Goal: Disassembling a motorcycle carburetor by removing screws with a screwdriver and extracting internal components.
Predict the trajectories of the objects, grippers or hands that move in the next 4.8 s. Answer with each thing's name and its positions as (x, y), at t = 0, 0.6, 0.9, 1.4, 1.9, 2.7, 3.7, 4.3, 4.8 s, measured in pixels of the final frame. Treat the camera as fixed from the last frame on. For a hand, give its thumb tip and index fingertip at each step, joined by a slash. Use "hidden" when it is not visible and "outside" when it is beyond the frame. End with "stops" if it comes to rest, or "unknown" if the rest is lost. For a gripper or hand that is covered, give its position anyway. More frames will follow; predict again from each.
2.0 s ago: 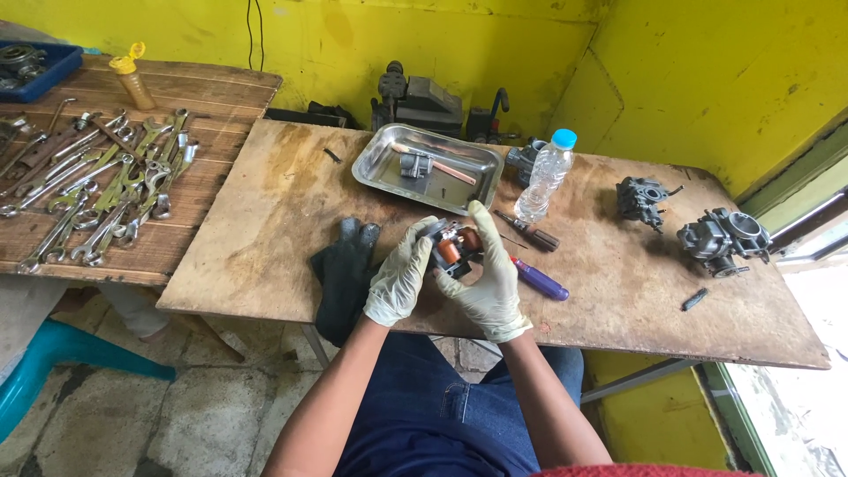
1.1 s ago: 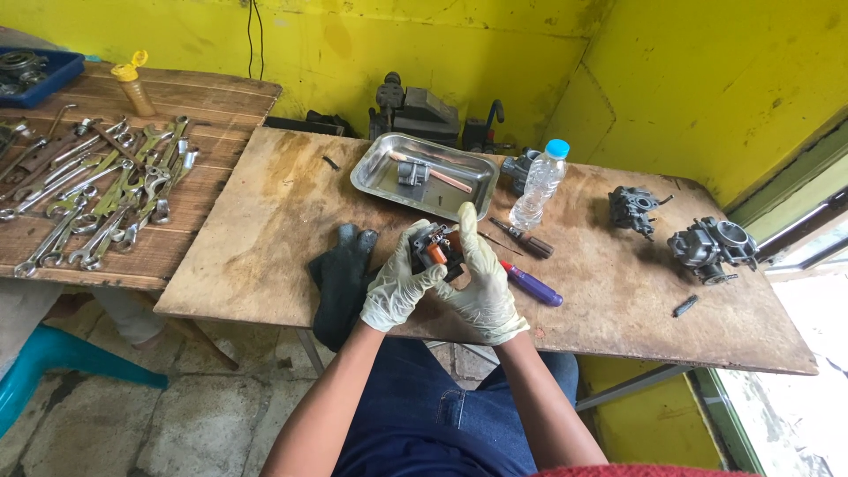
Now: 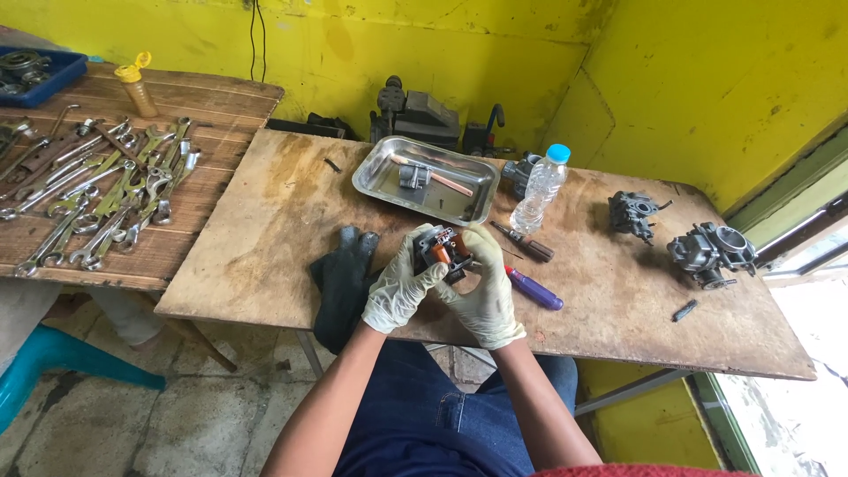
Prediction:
left hand: (449, 261)/(430, 219) (438, 237)/(434, 214) (436, 237)/(433, 213) (444, 243)/(434, 219) (451, 257)/(430, 222) (452, 270)/(426, 221) (452, 275)/(434, 231) (445, 287)/(423, 220) (446, 286)/(422, 223)
right hand: (431, 270)/(466, 232) (436, 275)/(440, 252) (433, 275)/(442, 243) (430, 281)/(465, 208) (426, 274)/(463, 210) (436, 273)/(466, 207) (432, 272)/(473, 206) (430, 283)/(465, 246) (433, 284)/(460, 261)

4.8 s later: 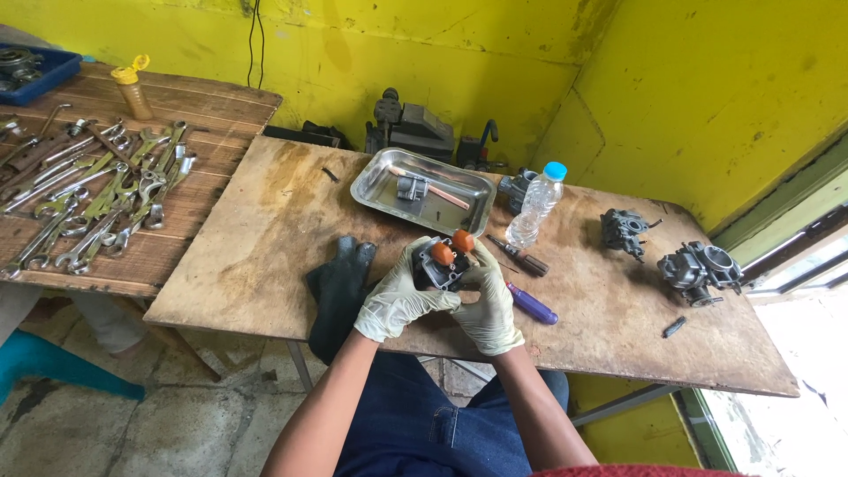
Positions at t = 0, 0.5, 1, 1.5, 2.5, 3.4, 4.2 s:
left hand: (445, 297)/(422, 234) (449, 295)/(427, 236) (449, 296)/(428, 237) (449, 299)/(425, 239) (410, 253)/(413, 230) (390, 249)/(395, 226) (391, 250)/(393, 227)
right hand: (433, 294)/(460, 272) (434, 300)/(466, 261) (425, 293)/(470, 266) (429, 298)/(473, 263) (440, 267)/(473, 210) (425, 271)/(434, 207) (437, 230)/(441, 200)

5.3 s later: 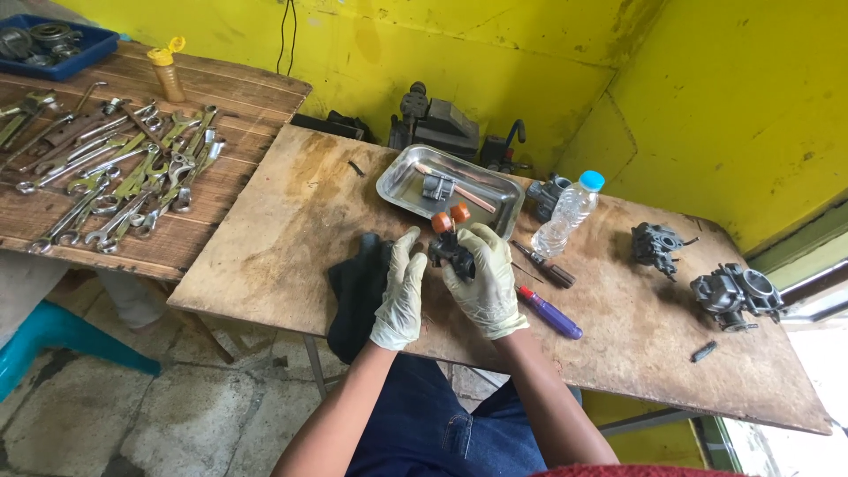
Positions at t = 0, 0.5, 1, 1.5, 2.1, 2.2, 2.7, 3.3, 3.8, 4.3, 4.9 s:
carburetor body with orange floats: (450, 249) (472, 266) (484, 277) (480, 270) (468, 258) (465, 256) (467, 257) (467, 257) (460, 254) (455, 250) (454, 250)
gray metal carburetor float bowl: (437, 188) (437, 188) (437, 188) (437, 188) (437, 188) (437, 188) (457, 184) (513, 226) (492, 247) (490, 249) (491, 256)
left hand: (422, 249)/(417, 224) (394, 280)/(400, 242) (462, 263)/(454, 227) (479, 301)/(475, 223) (476, 287)/(469, 229) (477, 288)/(469, 229) (474, 287)/(469, 227) (468, 287)/(464, 231) (467, 287)/(470, 228) (474, 276)/(463, 228) (486, 262)/(463, 228)
right hand: (441, 264)/(459, 237) (453, 284)/(483, 260) (461, 297)/(496, 273) (466, 290)/(500, 263) (479, 199)/(480, 185) (466, 190)/(464, 171) (468, 182)/(466, 178) (523, 208)/(517, 215) (496, 234)/(484, 240) (501, 228)/(489, 229) (486, 266)/(489, 241)

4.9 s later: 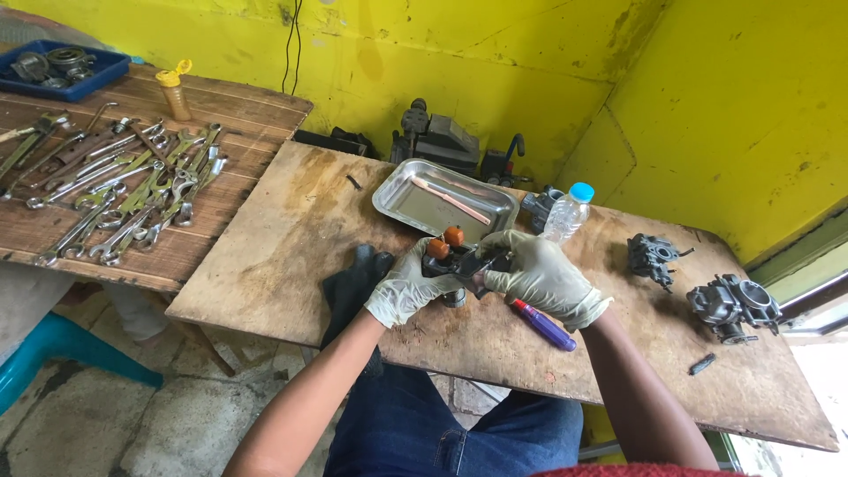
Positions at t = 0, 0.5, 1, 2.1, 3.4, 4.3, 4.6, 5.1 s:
gray metal carburetor float bowl: (477, 269) (483, 267) (480, 270) (452, 252) stops
left hand: (476, 275)/(454, 242) (483, 276)/(460, 246) (469, 272)/(447, 236) (467, 291)/(460, 244) (471, 298)/(471, 257) (475, 297)/(468, 254) stops
right hand: (471, 280)/(476, 255) (475, 292)/(481, 249) (469, 298)/(477, 245) (471, 235)/(449, 221) (442, 266)/(422, 252) (456, 255)/(440, 240) (448, 273)/(435, 252) (451, 269)/(446, 235)

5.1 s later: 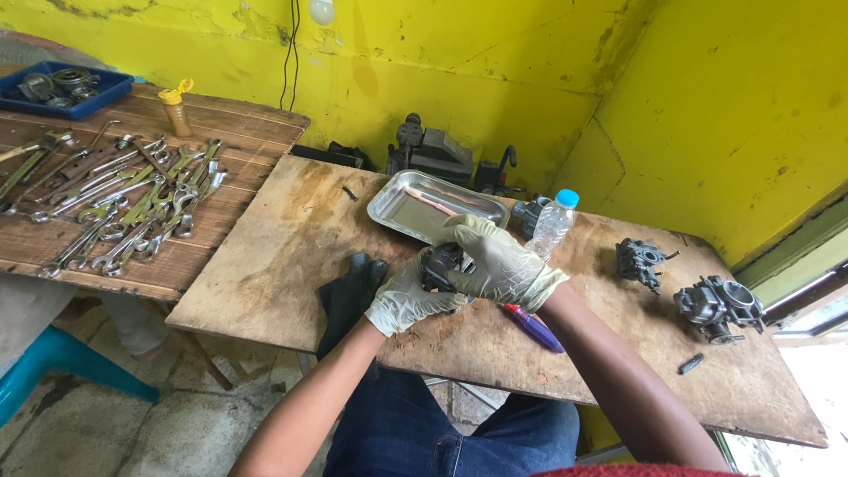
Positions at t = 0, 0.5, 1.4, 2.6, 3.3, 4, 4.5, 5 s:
carburetor body with orange floats: (439, 280) (446, 280) (455, 287) (459, 282) (453, 285) (460, 281) stops
gray metal carburetor float bowl: (444, 264) (453, 265) (466, 274) (482, 251) (464, 272) (493, 250) (501, 251) (492, 264)
right hand: (442, 276)/(437, 243) (450, 273)/(455, 228) (465, 291)/(469, 247) (477, 268)/(486, 221) (461, 290)/(466, 244) (492, 262)/(496, 222) (518, 259)/(516, 232) (486, 283)/(496, 239)

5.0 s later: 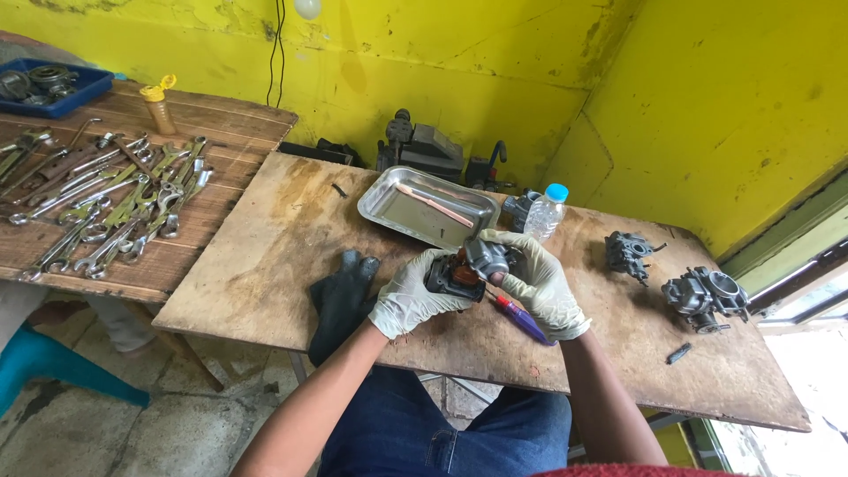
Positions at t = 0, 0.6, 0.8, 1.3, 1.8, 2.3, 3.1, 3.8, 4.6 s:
gray metal carburetor float bowl: (486, 258) (460, 269) (455, 268) (454, 275) (457, 270) (472, 266) (469, 269) stops
right hand: (481, 277)/(490, 233) (458, 285)/(462, 242) (453, 285)/(456, 238) (455, 291)/(445, 244) (449, 292)/(450, 241) (473, 282)/(469, 236) (473, 281)/(466, 242) (471, 294)/(464, 259) (457, 293)/(456, 247)

